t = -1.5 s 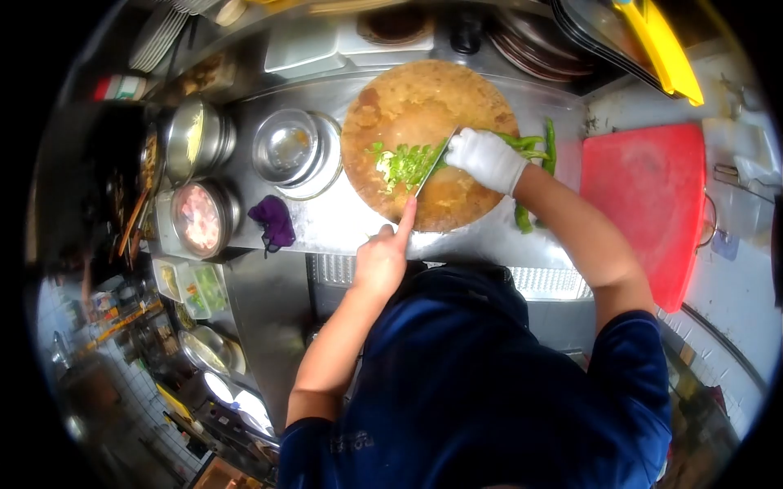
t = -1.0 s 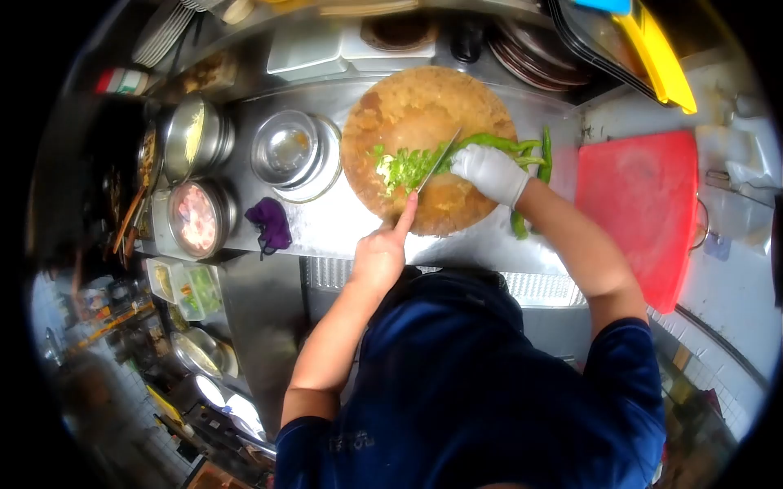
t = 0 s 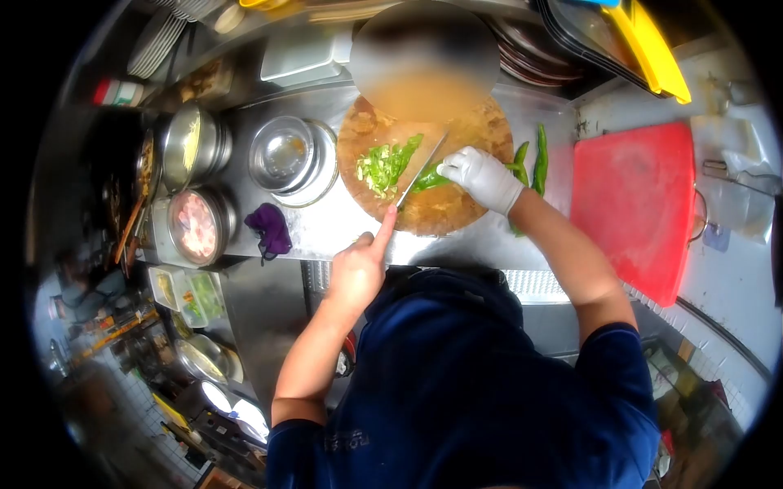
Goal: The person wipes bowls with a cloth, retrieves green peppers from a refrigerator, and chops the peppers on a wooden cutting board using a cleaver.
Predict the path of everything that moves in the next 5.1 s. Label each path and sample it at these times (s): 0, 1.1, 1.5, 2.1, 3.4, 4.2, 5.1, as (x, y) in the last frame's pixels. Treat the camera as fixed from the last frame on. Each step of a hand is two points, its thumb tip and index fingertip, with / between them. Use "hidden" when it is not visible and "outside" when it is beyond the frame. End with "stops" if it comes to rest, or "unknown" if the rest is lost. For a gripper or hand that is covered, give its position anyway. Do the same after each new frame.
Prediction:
steel cleaver: (422, 169) (427, 168) (431, 177) (433, 174) (439, 171) (445, 171) (444, 175)
long green pepper: (440, 177) (440, 174) (441, 176) (441, 175) (452, 169) stops
left hand: (371, 254)/(390, 208) (382, 254)/(401, 206) (385, 258)/(406, 211) (388, 255)/(408, 208) (393, 256)/(413, 209) stops
right hand: (458, 176)/(441, 171) (459, 177)/(454, 177) (459, 177)/(452, 176) (460, 179)/(455, 179) (472, 176)/(470, 174) stops

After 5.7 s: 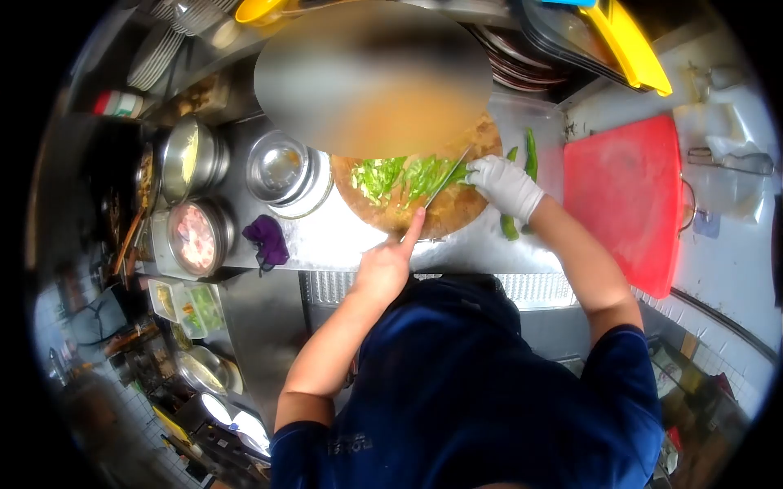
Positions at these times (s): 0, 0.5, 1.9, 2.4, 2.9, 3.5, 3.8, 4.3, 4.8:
steel cleaver: (445, 180) (412, 179) (431, 166) (427, 184) (434, 177) (435, 189) (437, 183) (436, 188) (442, 173)
long green pepper: (460, 172) (430, 189) (430, 186) (433, 186) (441, 182) stops
left hand: (394, 256)/(419, 210) (373, 255)/(388, 209) (391, 248)/(406, 200) (385, 270)/(403, 221) (388, 263)/(406, 213) (389, 271)/(410, 222) (389, 262)/(411, 216) (387, 266)/(410, 220) (395, 251)/(414, 206)
right hand: (481, 183)/(473, 182) (453, 189)/(452, 190) (451, 189)/(447, 190) (454, 186)/(447, 187) (466, 183)/(459, 183) (467, 182)/(461, 183) (466, 184)/(460, 185) (468, 187)/(461, 186) (468, 190)/(462, 190)

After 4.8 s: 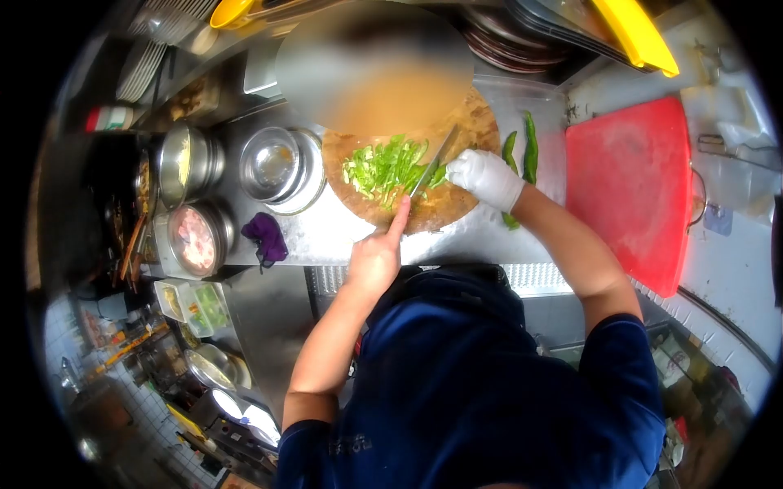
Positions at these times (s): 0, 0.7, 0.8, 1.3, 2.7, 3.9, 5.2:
steel cleaver: (433, 164) (434, 180) (434, 181) (433, 182) (439, 172) (448, 169) (453, 169)
long green pepper: (438, 176) (452, 164) (450, 165) (446, 167) (449, 167) (456, 166) (457, 169)
left hand: (387, 247)/(405, 200) (382, 266)/(405, 216) (380, 266)/(404, 216) (381, 265)/(405, 215) (392, 258)/(410, 211) (401, 257)/(419, 207) (406, 259)/(426, 209)
right hand: (463, 181)/(457, 180) (473, 176)/(463, 173) (471, 177)/(461, 173) (462, 180)/(454, 173) (463, 178)/(454, 174) (477, 172)/(466, 167) (476, 173)/(468, 168)

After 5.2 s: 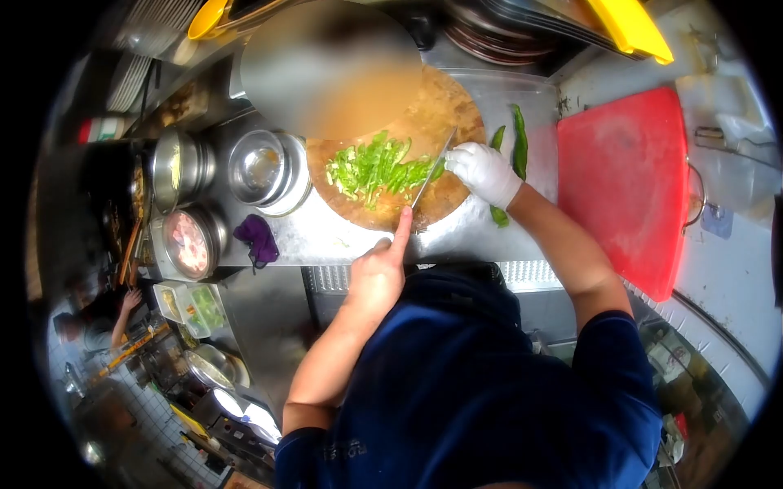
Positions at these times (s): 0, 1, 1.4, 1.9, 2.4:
steel cleaver: (433, 169) (434, 166) (439, 169) (435, 166) (339, 171)
left hand: (388, 261)/(405, 210) (391, 256)/(406, 207) (395, 261)/(411, 212) (393, 254)/(405, 205) (342, 254)/(329, 211)
right hand: (460, 171)/(451, 166) (459, 170)/(453, 164) (471, 164)/(468, 161) (461, 172)/(460, 166) (426, 190)/(455, 141)

